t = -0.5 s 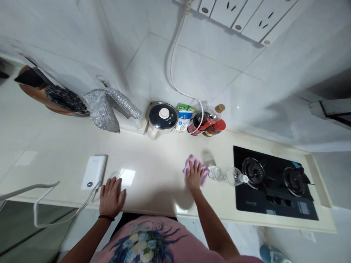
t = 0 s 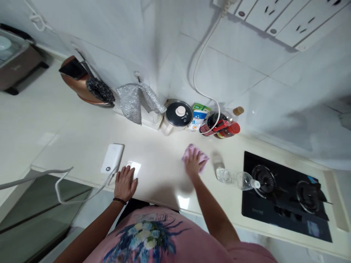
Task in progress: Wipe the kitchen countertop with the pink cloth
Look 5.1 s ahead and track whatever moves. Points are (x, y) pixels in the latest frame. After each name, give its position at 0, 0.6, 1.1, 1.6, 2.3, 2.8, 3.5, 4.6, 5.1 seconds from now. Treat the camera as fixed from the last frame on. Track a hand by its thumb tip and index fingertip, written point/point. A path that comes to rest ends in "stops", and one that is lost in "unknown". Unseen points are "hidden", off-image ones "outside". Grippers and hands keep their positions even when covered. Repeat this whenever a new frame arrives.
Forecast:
pink cloth: (195, 157) (160, 144) (202, 205) (155, 183) (215, 202) (223, 177) (232, 148) (234, 202) (163, 189)
clear plastic water bottle: (237, 179) (237, 179) (237, 179) (237, 179) (237, 179) (227, 170) (213, 158) stops
right hand: (187, 159)/(188, 151) (152, 148)/(152, 139) (196, 197)/(200, 189) (148, 188)/(148, 176) (208, 200)/(208, 189) unknown

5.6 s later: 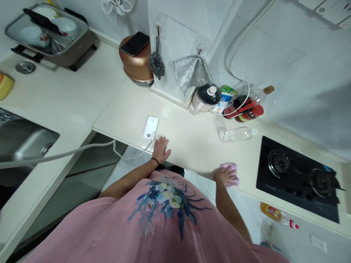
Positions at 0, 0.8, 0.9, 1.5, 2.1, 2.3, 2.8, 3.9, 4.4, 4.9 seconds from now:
pink cloth: (229, 174) (230, 168) (235, 173) (194, 150) (214, 147) (185, 125) (210, 156) (186, 129) (164, 132) (125, 121)
white power bank: (151, 127) (151, 127) (151, 127) (151, 127) (152, 126) (152, 125) (111, 105) (102, 105) stops
left hand: (169, 151)/(168, 141) (165, 148)/(166, 140) (165, 148)/(166, 140) (166, 147)/(166, 139) (158, 134)/(149, 121) (154, 132)/(149, 121) (115, 112)/(105, 99) (123, 110)/(117, 100) (163, 131)/(165, 122) (129, 120)/(124, 113)
right hand: (205, 159)/(211, 156) (225, 163)/(229, 159) (232, 166)/(236, 164) (188, 154)/(186, 147) (209, 142)/(215, 140) (178, 127)/(181, 121) (205, 153)/(210, 150) (180, 128)/(185, 122) (177, 133)/(180, 132) (232, 132)/(247, 135)

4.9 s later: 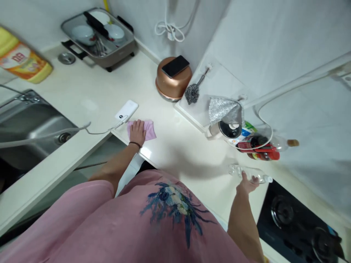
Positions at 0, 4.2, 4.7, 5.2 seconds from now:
pink cloth: (143, 130) (159, 110) (182, 133) (158, 130)
clear plastic water bottle: (251, 174) (227, 173) stops
left hand: (147, 131)/(143, 122) (167, 116)/(167, 107) (188, 142)/(190, 133) (165, 136)/(164, 127)

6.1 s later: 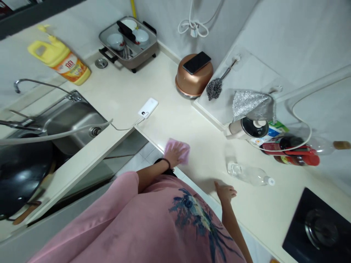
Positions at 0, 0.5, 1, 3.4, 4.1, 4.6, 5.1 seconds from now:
pink cloth: (178, 151) (164, 135) (200, 150) (167, 93) (198, 148) (163, 127) (215, 153)
left hand: (184, 160)/(187, 149) (173, 139)/(168, 129) (204, 160)/(209, 151) (176, 98)/(171, 90) (200, 158)/(206, 151) (172, 133)/(169, 123) (215, 164)/(223, 158)
right hand: (217, 180)/(235, 188) (217, 179)/(234, 189) (217, 179)/(234, 188) (206, 174)/(220, 177) (207, 173)/(221, 176) (207, 173)/(223, 175) (207, 175)/(224, 176)

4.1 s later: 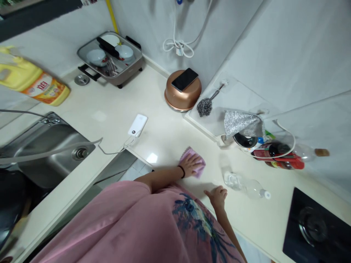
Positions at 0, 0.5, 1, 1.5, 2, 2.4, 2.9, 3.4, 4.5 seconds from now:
pink cloth: (193, 161) (155, 144) (210, 165) (163, 126) (195, 166) (179, 161) (159, 156) (181, 163) (143, 147)
clear plastic water bottle: (247, 186) (247, 186) (247, 186) (247, 186) (247, 186) (247, 186) (247, 186) (247, 186) (195, 191)
left hand: (196, 172)/(202, 164) (165, 149)/(161, 139) (212, 176)/(218, 169) (174, 135)/(172, 130) (200, 175)/(203, 165) (185, 169)/(187, 158) (167, 162)/(164, 151) (186, 172)/(189, 161) (153, 149)/(147, 139)
right hand: (204, 187)/(218, 187) (204, 187)/(220, 186) (204, 188)/(221, 187) (205, 188)/(220, 186) (205, 188)/(222, 186) (205, 188)/(222, 186) (205, 189)/(221, 186) (217, 189)/(229, 189) (194, 189)/(193, 187)

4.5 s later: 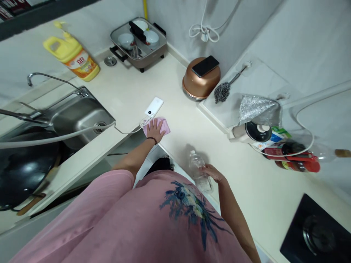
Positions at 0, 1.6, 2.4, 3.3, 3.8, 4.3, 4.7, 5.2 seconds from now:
pink cloth: (156, 128) (207, 166) (176, 108) (182, 107) (174, 111) (169, 141) (207, 171) (170, 122)
clear plastic water bottle: (200, 172) (247, 181) stops
left hand: (165, 131)/(161, 122) (207, 179)/(216, 174) (193, 115)/(185, 110) (189, 113)/(188, 105) (180, 115)/(177, 106) (176, 147)/(174, 136) (207, 183)/(215, 179) (178, 126)/(175, 117)
right hand: (199, 170)/(199, 170) (216, 183)/(228, 189) (215, 184)/(226, 190) (215, 186)/(224, 186) (216, 185)/(226, 186) (219, 185)/(234, 194) (217, 185)/(234, 194) (215, 185)/(234, 194)

